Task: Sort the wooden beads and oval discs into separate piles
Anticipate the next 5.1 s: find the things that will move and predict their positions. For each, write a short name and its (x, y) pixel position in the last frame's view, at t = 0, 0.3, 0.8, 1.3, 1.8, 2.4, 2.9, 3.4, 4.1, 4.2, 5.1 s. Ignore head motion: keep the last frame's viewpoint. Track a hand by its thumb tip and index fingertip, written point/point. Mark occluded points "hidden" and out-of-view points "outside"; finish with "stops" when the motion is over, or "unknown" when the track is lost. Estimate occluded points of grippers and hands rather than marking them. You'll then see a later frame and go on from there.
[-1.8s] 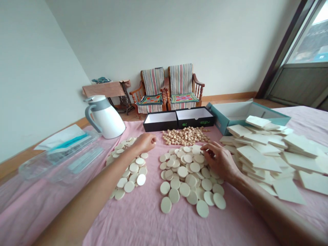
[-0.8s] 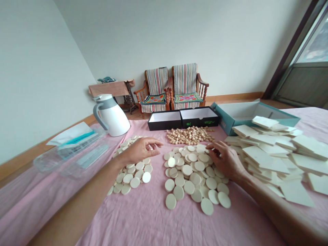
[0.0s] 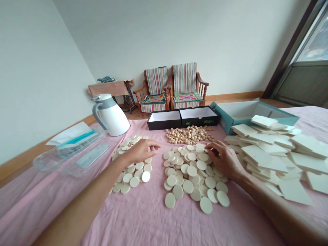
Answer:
pale wooden oval disc: (148, 160) (148, 158) (171, 160) hidden hidden hidden hidden hidden hidden hidden hidden
left hand: (157, 153)/(162, 149) (147, 161)/(150, 160) (148, 156)/(153, 158) (157, 150)/(161, 152) (155, 149)/(160, 149) (147, 157)/(151, 160) (159, 151)/(162, 152) (150, 162)/(152, 162) (141, 168)/(150, 168) (141, 169)/(148, 169) (143, 179)/(148, 175)

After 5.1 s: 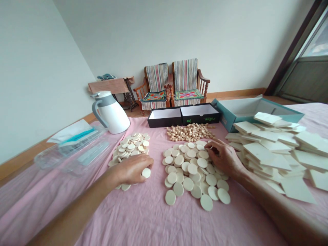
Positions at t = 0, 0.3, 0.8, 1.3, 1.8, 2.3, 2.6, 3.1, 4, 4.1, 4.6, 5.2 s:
pale wooden oval disc: (146, 173) (174, 160) hidden hidden hidden hidden hidden hidden hidden hidden hidden hidden
left hand: (143, 177)/(148, 172) (161, 157)/(165, 150) (132, 166)/(138, 164) (147, 158)/(153, 157) (134, 165)/(142, 164) (153, 149)/(155, 150) (144, 157)/(147, 159) (172, 128)/(173, 126) (154, 162)/(162, 158) (152, 166)/(162, 161) (153, 171)/(162, 164) (161, 173)/(165, 171)
right hand: (210, 150)/(206, 150) (210, 150)/(206, 150) (209, 150)/(206, 150) (209, 150)/(206, 150) (210, 150)/(206, 150) (210, 150)/(206, 150) (210, 150)/(205, 150) (210, 149)/(206, 150) (208, 146)/(203, 143) (209, 146)/(204, 143) (206, 150)/(201, 145) (201, 154)/(197, 149)

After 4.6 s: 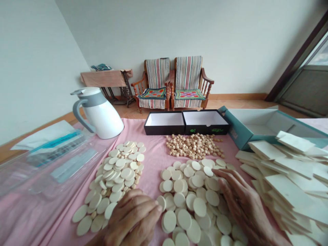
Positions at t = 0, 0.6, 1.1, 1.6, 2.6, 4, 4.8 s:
left hand: (149, 222)/(164, 214) (160, 222)/(166, 218) (162, 216)/(164, 212) (163, 215)/(163, 211) (97, 185)/(105, 182) (106, 184)/(113, 182) (109, 185)/(116, 183)
right hand: (223, 185)/(214, 175) (215, 189)/(208, 178) (217, 188)/(211, 177) (222, 187)/(219, 176) (142, 187)/(137, 182) (155, 159)/(152, 157) (127, 181)/(126, 174)

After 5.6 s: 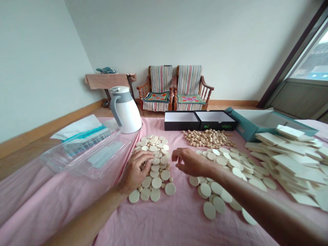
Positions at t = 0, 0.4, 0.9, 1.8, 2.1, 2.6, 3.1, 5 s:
right hand: (181, 164)/(174, 162) (175, 167)/(170, 167) (173, 157)/(168, 154) (165, 154)/(164, 151) (168, 146)/(167, 148) (182, 136)/(182, 136) (199, 138)/(198, 138) (231, 145)/(229, 148)

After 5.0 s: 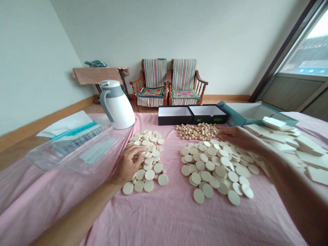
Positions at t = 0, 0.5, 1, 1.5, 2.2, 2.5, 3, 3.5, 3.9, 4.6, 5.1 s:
right hand: (220, 137)/(218, 140) (167, 157)/(161, 156) (177, 143)/(172, 142) (162, 150)/(156, 149) (177, 134)/(173, 134) (162, 154)/(157, 154) (161, 157)/(158, 156) (177, 136)/(175, 135) (162, 166)/(160, 165) (180, 135)/(177, 134) (165, 161)/(161, 161)

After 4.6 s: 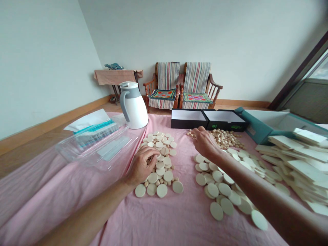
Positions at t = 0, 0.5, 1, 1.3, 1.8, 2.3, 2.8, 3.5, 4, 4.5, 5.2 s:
pale wooden oval disc: (177, 187) (177, 187) (178, 186) (189, 178) hidden hidden hidden hidden hidden hidden hidden
pale wooden oval disc: hidden hidden hidden hidden hidden hidden (174, 178) (216, 209) stops
left hand: (156, 156)/(161, 155) (156, 155)/(161, 155) (157, 155)/(161, 155) (156, 155)/(161, 153) (173, 186)/(175, 180) (174, 174)/(177, 176) (170, 180)/(174, 181) (179, 182)/(183, 183) (184, 159)/(188, 161) (185, 180)/(190, 176) (180, 134)/(183, 133)
right hand: (196, 140)/(192, 139) (179, 165)/(175, 165) (183, 189)/(177, 183) (195, 178)/(191, 179) (235, 147)/(234, 146) (233, 150)/(231, 151) stops

